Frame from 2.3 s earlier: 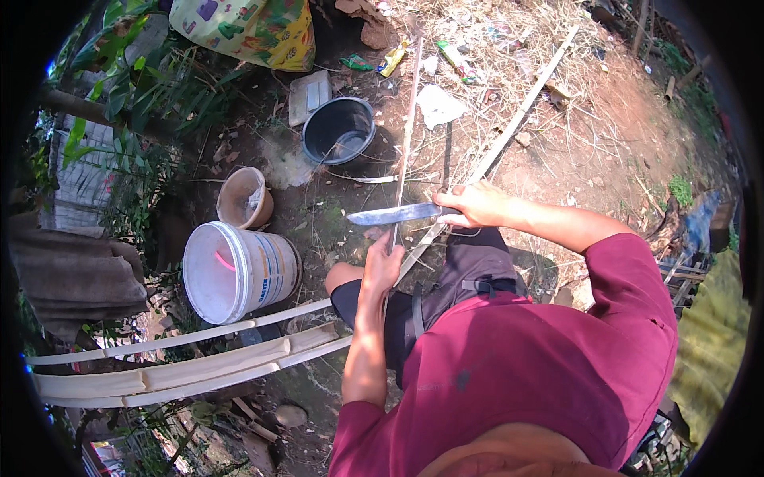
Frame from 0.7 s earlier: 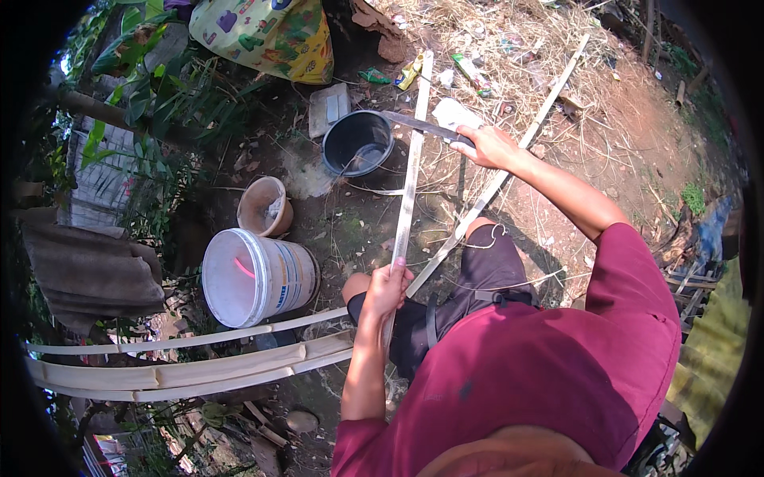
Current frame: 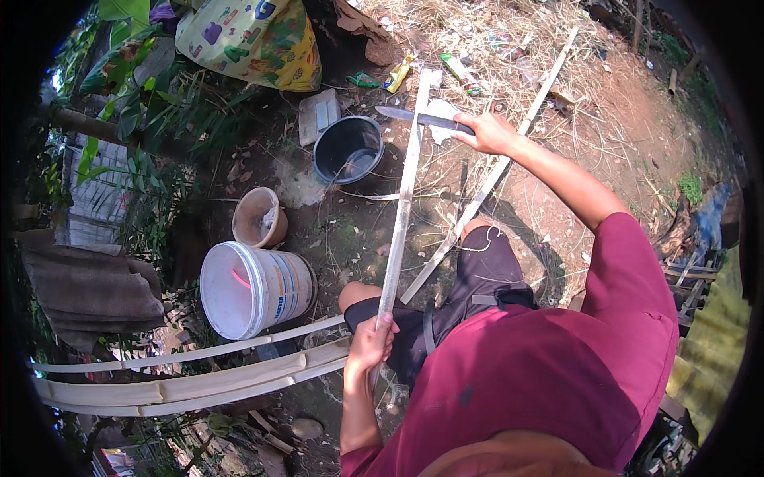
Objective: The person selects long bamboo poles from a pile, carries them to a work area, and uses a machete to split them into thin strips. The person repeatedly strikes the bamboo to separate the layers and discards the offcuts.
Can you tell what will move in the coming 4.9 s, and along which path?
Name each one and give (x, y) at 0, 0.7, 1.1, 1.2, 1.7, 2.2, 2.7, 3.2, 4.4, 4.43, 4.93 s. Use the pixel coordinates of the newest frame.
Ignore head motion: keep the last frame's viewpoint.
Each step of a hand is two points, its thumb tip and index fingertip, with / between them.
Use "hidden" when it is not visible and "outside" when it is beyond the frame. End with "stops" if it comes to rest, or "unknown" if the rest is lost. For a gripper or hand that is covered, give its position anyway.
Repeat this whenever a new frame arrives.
machete: (438, 122) (421, 199) (420, 150) (453, 90) (474, 161) (457, 152) (500, 172) (570, 260) (569, 97) (573, 90) (460, 137)
long bamboo strip: (389, 292) (378, 288) (383, 310) (384, 325) (363, 393) (334, 413) hidden hidden hidden hidden hidden
long bamboo strip: (501, 165) (501, 165) (501, 165) (501, 165) (501, 165) (501, 165) (501, 165) (501, 165) (451, 202) (449, 203) (404, 274)
left hand: (391, 316)/(397, 334) (383, 295)/(390, 311) (383, 331)/(391, 348) (379, 349)/(388, 363) (377, 363)/(380, 364) (348, 405)/(347, 413) (388, 374)/(384, 371) (431, 280)/(422, 272) (353, 348)/(357, 364) (349, 360)/(354, 373) (330, 395)/(330, 392)
right hand: (460, 131)/(464, 121) (450, 208)/(449, 187) (445, 153)/(445, 136) (461, 111)/(468, 101) (474, 159)/(482, 169) (454, 152)/(459, 158) (505, 179)/(508, 188) (567, 264)/(565, 271) (570, 82)/(560, 93) (576, 73)/(563, 84) (436, 144)/(432, 149)

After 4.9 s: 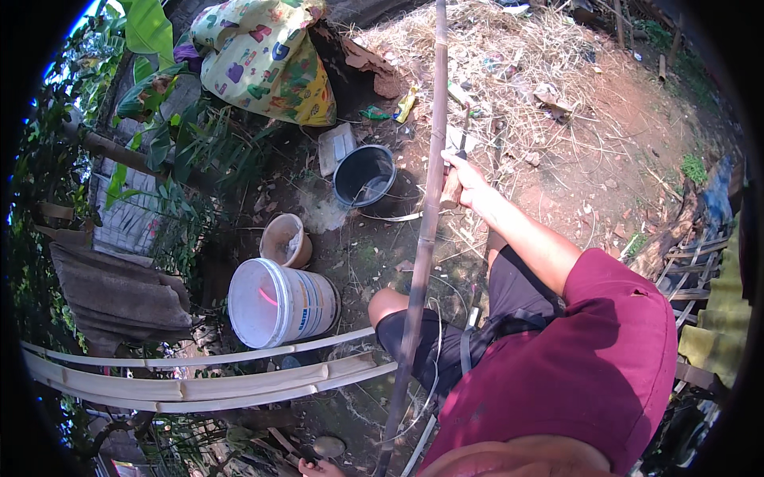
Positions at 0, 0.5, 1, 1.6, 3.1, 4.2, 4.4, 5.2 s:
machete: (462, 145) (454, 218) (423, 230) (428, 229) (442, 202) (424, 225) (422, 222) (427, 145)
long bamboo strip: (420, 274) (415, 253) (413, 281) (413, 328) (422, 320) (420, 251) (417, 262) (411, 311)
left hand: (348, 389)/(349, 389) (402, 214)/(410, 222) (407, 259)/(404, 265) (408, 316)/(403, 325) (424, 318)/(415, 290) (414, 237)/(426, 256) (413, 245)/(423, 264) (406, 297)/(414, 314)
right hand: (441, 153)/(439, 158) (434, 249)/(441, 245) (450, 237)/(449, 216) (455, 232)/(451, 217) (466, 207)/(464, 192) (453, 235)/(447, 215) (454, 221)/(443, 202) (449, 173)/(451, 161)

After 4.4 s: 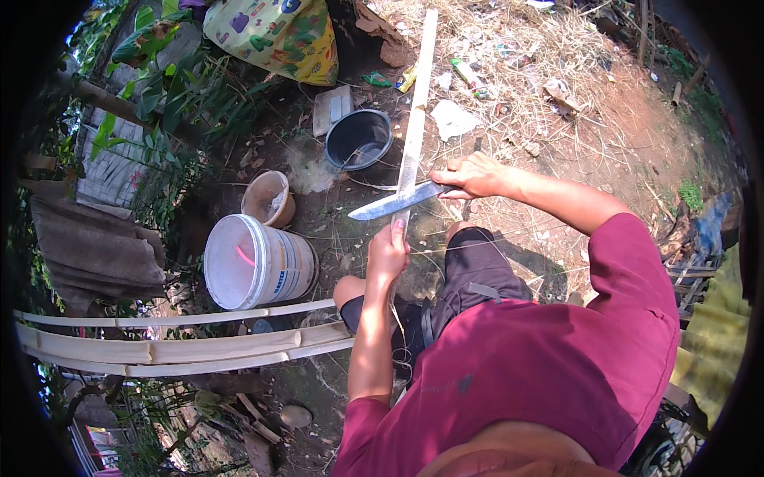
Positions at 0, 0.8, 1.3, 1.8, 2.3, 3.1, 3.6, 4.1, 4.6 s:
machete: (412, 197) (424, 119) (441, 100) (408, 231) (409, 172) (440, 100) (407, 96) (475, 175) (553, 199)
long bamboo strip: (398, 238) (383, 288) (376, 324) (374, 280) (377, 295) (371, 334) (310, 331) (320, 255) (502, 125)
left hand: (400, 220)/(408, 240) (387, 274)/(394, 291) (371, 324)/(378, 341) (373, 258)/(385, 279) (378, 276)/(387, 293) (367, 343)/(375, 362) (314, 331)/(299, 350) (394, 226)/(372, 230) (519, 145)/(524, 134)
right hand: (445, 200)/(435, 179) (444, 151)/(447, 139) (461, 112)/(465, 100) (437, 237)/(437, 221) (429, 197)/(430, 183) (453, 115)/(459, 109) (418, 123)/(420, 108) (474, 206)/(477, 190) (536, 212)/(539, 216)

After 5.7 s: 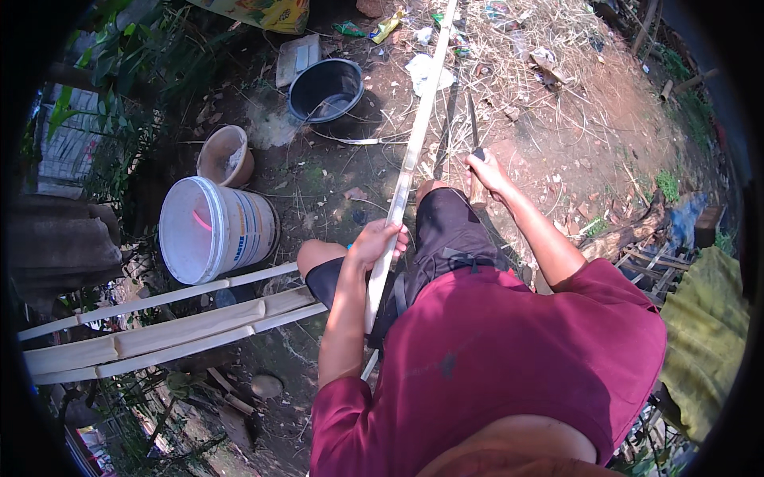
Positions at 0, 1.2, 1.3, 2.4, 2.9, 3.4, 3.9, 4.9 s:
machete: (475, 136) (435, 112) (414, 190) (405, 158) (519, 40) (383, 241) (413, 135) (375, 267)
long bamboo strip: (405, 185) (392, 205) (385, 212) (380, 198) (374, 205) (359, 229) (369, 215) (355, 238)
left hand: (400, 224)/(405, 233) (369, 230)/(385, 244) (369, 225)/(383, 240) (349, 274)/(359, 293) (346, 315)/(338, 312) (354, 266)/(354, 277) (359, 269)/(357, 279) (344, 275)/(343, 273)
right hand: (466, 160)/(467, 160) (455, 125)/(461, 118) (443, 201)/(443, 185) (438, 138)/(440, 127) (499, 50)/(519, 56) (415, 250)/(408, 231) (435, 149)/(434, 137) (406, 279)/(396, 257)

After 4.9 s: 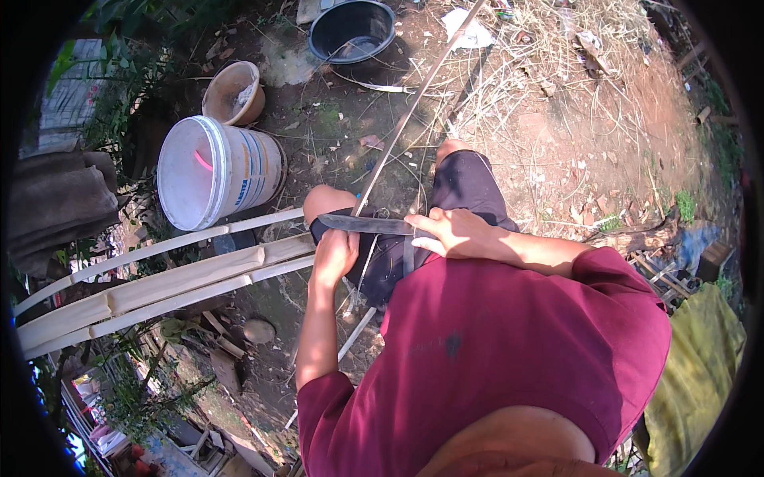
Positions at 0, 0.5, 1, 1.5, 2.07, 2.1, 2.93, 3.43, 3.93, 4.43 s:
machete: (388, 227) (425, 135) (487, 62) (538, 51) (426, 184) (421, 185) (442, 125) (491, 63) (428, 140) (478, 80)
long bamboo strip: (369, 191) (376, 182) (384, 183) (395, 201) (406, 168) (405, 168) (400, 177) (387, 182) (391, 177) (386, 216)
left hand: (353, 229)/(352, 227) (351, 237)/(352, 228) (334, 294)/(335, 283) (358, 287)/(327, 265) (396, 193)/(401, 210) (396, 194)/(400, 211) (383, 220)/(385, 238) (373, 204)/(381, 230) (375, 212)/(379, 240) (347, 288)/(349, 297)
right hand: (420, 245)/(411, 219) (451, 156)/(447, 135) (497, 77)/(497, 64) (530, 47)/(535, 59) (460, 192)/(457, 171) (455, 201)/(450, 179) (473, 121)/(470, 107) (491, 83)/(494, 79) (460, 131)/(456, 117) (488, 91)/(492, 88)

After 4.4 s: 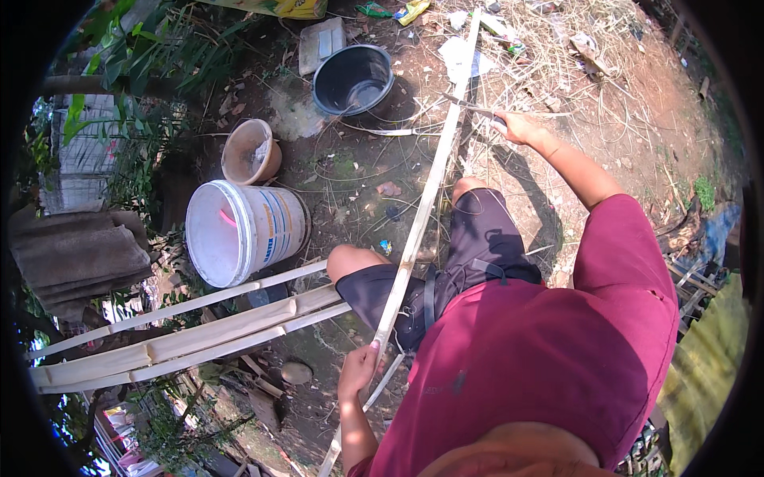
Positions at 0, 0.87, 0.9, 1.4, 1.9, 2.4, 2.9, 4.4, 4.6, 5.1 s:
machete: (481, 111) (483, 128) (482, 128) (449, 169) (470, 106) (452, 126) (527, 50) (438, 116) (428, 156) (548, 41)
long bamboo strip: (407, 262) (411, 259) (410, 259) (405, 253) (399, 253) (393, 247) (376, 259) (387, 277) (390, 270) (415, 285)
left hand: (374, 334)/(378, 341) (403, 282)/(404, 302) (401, 280)/(404, 300) (385, 294)/(391, 317) (373, 308)/(379, 328) (369, 309)/(374, 326) (341, 363)/(335, 371) (376, 342)/(372, 347) (376, 354)/(374, 359) (368, 398)/(365, 404)
right hand: (492, 121)/(496, 116) (506, 141)/(508, 135) (502, 142)/(504, 135) (480, 165)/(482, 157) (479, 157)/(482, 143) (479, 134)/(483, 120) (528, 80)/(539, 76) (463, 146)/(458, 128) (458, 150)/(453, 132) (545, 50)/(556, 50)

